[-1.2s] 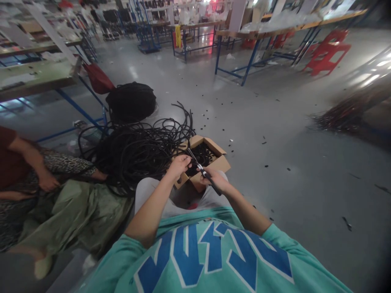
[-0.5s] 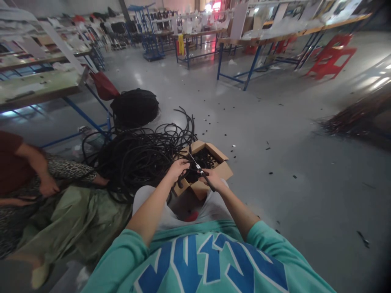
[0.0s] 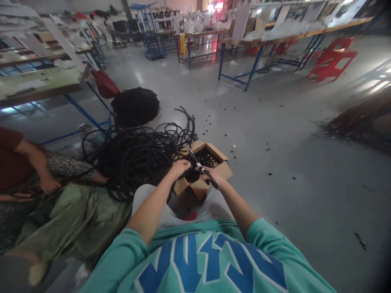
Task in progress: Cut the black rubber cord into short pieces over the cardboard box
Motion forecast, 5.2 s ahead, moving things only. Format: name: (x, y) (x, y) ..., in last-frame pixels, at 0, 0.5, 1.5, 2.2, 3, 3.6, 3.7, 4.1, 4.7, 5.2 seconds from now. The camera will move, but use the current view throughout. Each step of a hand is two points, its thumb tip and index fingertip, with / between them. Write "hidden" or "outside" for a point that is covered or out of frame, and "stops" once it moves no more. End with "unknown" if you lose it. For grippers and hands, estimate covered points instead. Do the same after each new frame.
black-handled scissors: (200, 168) (200, 167) (201, 168) (204, 179) (203, 180) (203, 180) (202, 179) (201, 175) (205, 180) (202, 182)
left hand: (191, 164)/(192, 167) (192, 162)/(190, 167) (191, 160)/(190, 165) (191, 162)/(189, 162) (195, 173)/(193, 172) (194, 173)/(193, 171) (193, 173)/(193, 172) (190, 165)/(191, 164) (191, 168)/(188, 163) (194, 175)/(192, 171)
right hand: (201, 178)/(195, 170) (200, 177)/(196, 170) (200, 177)/(197, 171) (202, 191)/(199, 183) (203, 196)/(197, 185) (201, 194)/(195, 180) (200, 194)/(195, 179) (201, 186)/(196, 177) (202, 193)/(199, 180) (197, 197)/(195, 179)

